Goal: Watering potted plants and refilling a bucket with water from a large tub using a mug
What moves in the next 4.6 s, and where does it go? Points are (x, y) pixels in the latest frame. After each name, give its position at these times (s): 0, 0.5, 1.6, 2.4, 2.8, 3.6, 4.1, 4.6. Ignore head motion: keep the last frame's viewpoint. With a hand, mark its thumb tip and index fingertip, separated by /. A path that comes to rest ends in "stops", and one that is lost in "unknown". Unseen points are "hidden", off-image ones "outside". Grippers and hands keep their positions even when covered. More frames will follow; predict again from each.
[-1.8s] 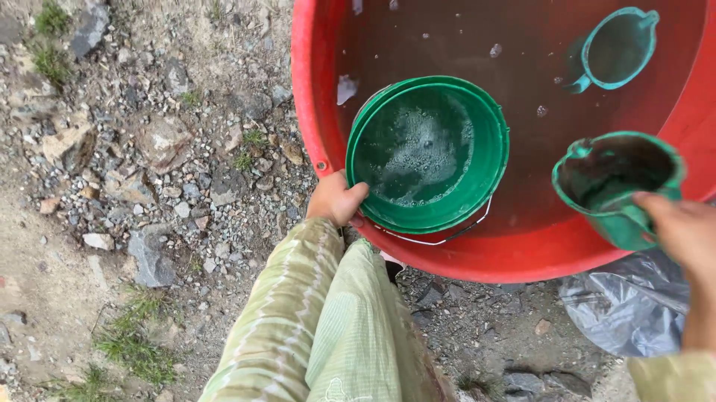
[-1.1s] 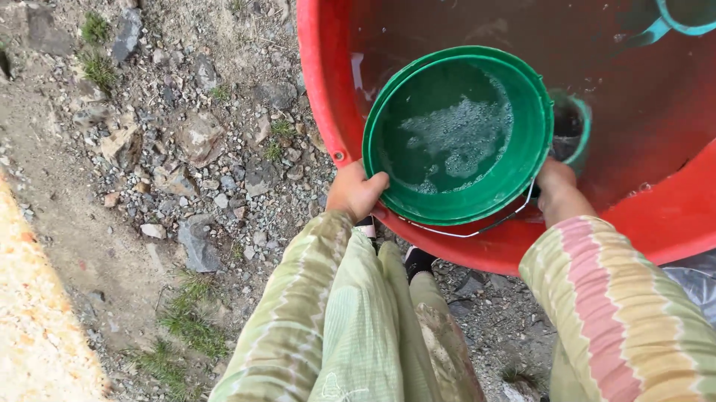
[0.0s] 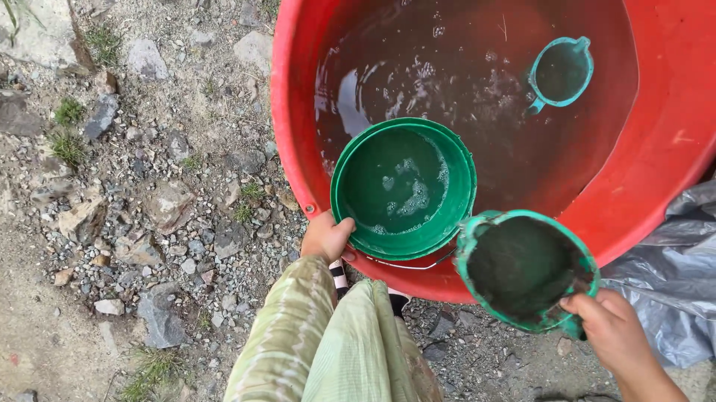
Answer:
dirty green plastic mug: (526, 269) (493, 269) (491, 266) (503, 265) (502, 261) (495, 258) (490, 253) (483, 252)
right hand: (566, 300)/(601, 319) (531, 300)/(566, 321) (531, 296)/(560, 307) (542, 292)/(582, 314) (540, 288)/(581, 311) (530, 282)/(568, 308) (521, 274)/(548, 312) (515, 275)/(550, 304)

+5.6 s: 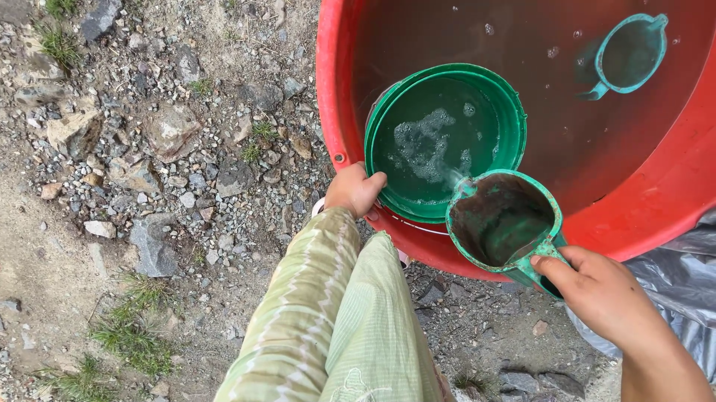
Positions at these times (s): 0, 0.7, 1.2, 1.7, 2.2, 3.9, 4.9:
green plastic bucket with wire handle: (445, 143) (446, 144) (444, 142) (437, 140) (442, 145) (160, 312) outside
dirty green plastic mug: (506, 224) (505, 224) (503, 217) (490, 167) (448, 154) (113, 303) outside
left hand: (381, 177)/(376, 188) (382, 176)/(375, 187) (380, 175)/(373, 186) (381, 175)/(374, 185) (387, 177)/(379, 187) outside outside
right hand: (536, 257)/(565, 287) (531, 250)/(537, 274) (518, 222)/(543, 252) (474, 216)/(499, 226) (501, 209)/(490, 224) (226, 286)/(215, 242) outside

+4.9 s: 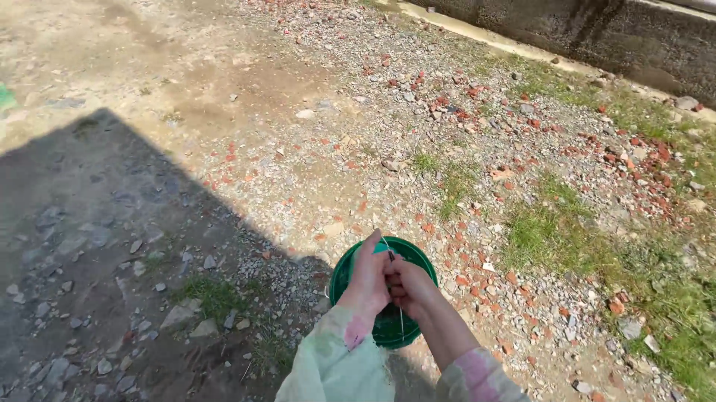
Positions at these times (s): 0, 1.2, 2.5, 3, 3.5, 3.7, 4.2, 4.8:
green plastic bucket with wire handle: (383, 293) (276, 13) outside outside outside outside outside outside
dirty green plastic mug: (367, 259) (266, 1) outside outside outside outside outside outside
left hand: (379, 234)/(397, 264) outside outside outside outside outside outside outside
right hand: (383, 270)/(396, 274) (276, 10)/(281, 10) outside outside outside outside outside outside

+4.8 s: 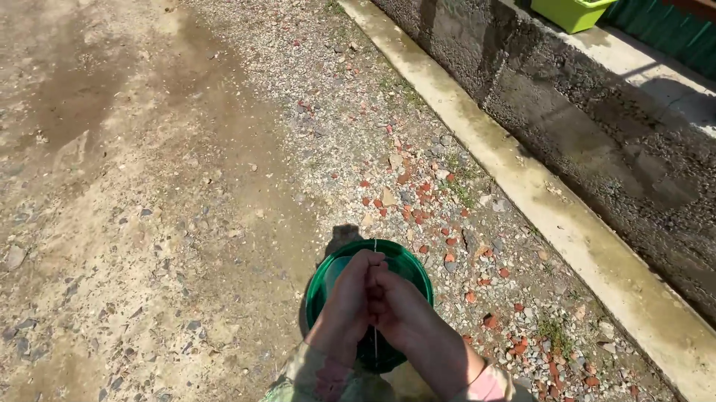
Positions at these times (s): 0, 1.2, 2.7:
green plastic bucket with wire handle: (368, 304) outside outside
dirty green plastic mug: (338, 276) hidden outside
left hand: (378, 253)/(376, 267) outside outside
right hand: (369, 274)/(375, 281) outside outside

